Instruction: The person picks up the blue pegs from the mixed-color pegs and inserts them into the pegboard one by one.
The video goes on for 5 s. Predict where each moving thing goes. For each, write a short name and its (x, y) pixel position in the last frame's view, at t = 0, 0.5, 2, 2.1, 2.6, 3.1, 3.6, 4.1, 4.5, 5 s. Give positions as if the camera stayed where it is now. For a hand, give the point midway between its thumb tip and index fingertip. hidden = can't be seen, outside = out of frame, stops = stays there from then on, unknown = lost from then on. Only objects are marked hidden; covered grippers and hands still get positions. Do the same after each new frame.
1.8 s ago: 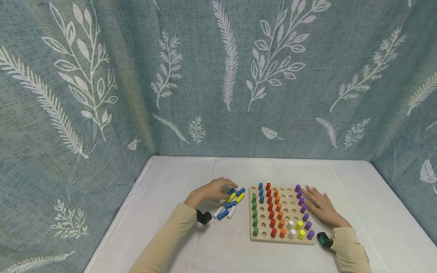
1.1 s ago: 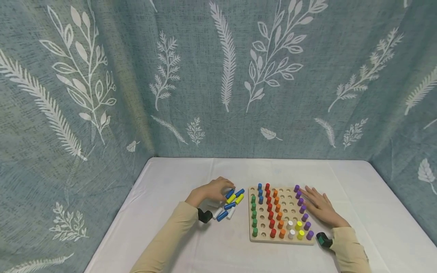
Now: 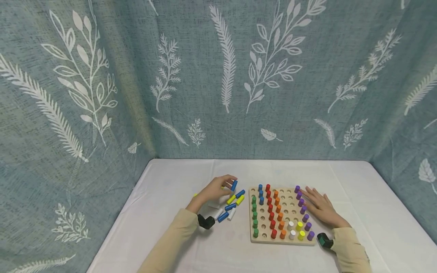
blue peg: (234, 186) (238, 187) (252, 191) (253, 192) (259, 197) (262, 201) (263, 205) (262, 204) (263, 207) (262, 208)
left hand: (226, 184) (230, 185) (244, 189) (245, 190) (252, 195) (255, 201) (256, 204) (256, 204) (256, 204) (249, 200)

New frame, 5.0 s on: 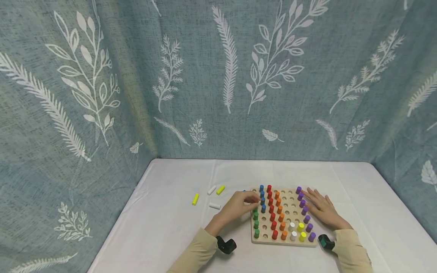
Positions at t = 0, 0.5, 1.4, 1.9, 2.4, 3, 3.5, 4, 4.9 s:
blue peg: hidden (224, 218) (224, 218) (224, 218) (225, 215) (229, 204) (237, 201) (244, 197) (259, 201)
left hand: (250, 201) (240, 199) (225, 208) (219, 216) (218, 214) (223, 202) (230, 200) (237, 194) (252, 198)

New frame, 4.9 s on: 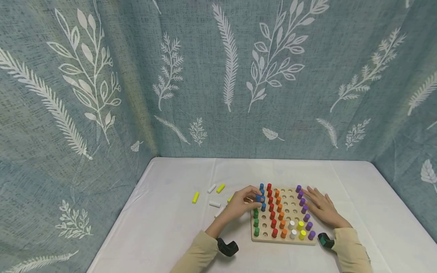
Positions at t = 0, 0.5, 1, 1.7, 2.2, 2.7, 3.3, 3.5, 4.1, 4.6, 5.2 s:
blue peg: (259, 199) (262, 205) (264, 209) (265, 212) (264, 213) stops
left hand: (252, 197) (256, 204) (258, 208) (259, 212) (258, 209) (248, 199) (238, 192) (236, 191) (234, 191) (235, 190) (236, 187)

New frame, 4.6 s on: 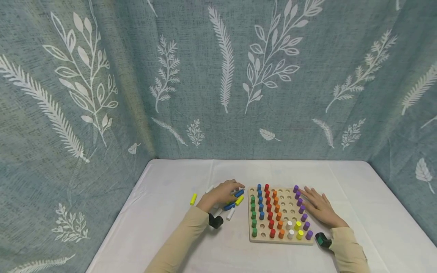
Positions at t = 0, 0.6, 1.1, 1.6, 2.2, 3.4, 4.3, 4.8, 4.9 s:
blue peg: (239, 193) (240, 189) (243, 189) (248, 192) (252, 196) (256, 209) (260, 217) (261, 220) (261, 221)
left hand: (233, 191) (234, 188) (236, 187) (240, 190) (245, 193) (250, 208) (253, 216) stops

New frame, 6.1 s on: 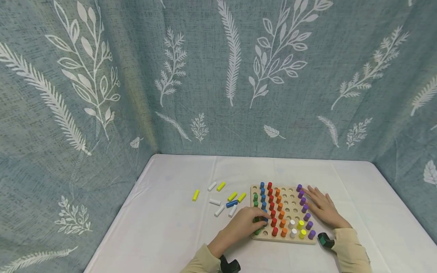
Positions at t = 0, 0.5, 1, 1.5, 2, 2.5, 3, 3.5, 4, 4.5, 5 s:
blue peg: (231, 203) (231, 203) (231, 203) (231, 203) (233, 202) (234, 202) (237, 200) (243, 203) (249, 204) (255, 207) (263, 215)
left hand: (259, 218) (253, 211) (240, 204) (229, 200) (227, 201) (228, 199) (230, 198) (235, 201) (240, 201) (248, 204) (255, 213)

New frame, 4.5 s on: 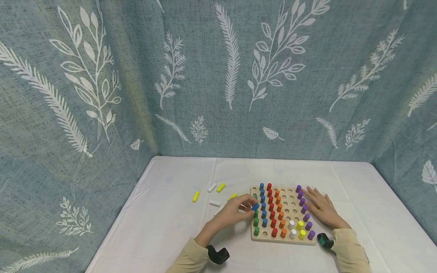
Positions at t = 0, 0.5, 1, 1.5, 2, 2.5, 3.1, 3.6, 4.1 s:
blue peg: (255, 208) (262, 216) (265, 222) (264, 226) (265, 228) stops
left hand: (247, 205) (255, 214) (257, 221) (257, 225) stops

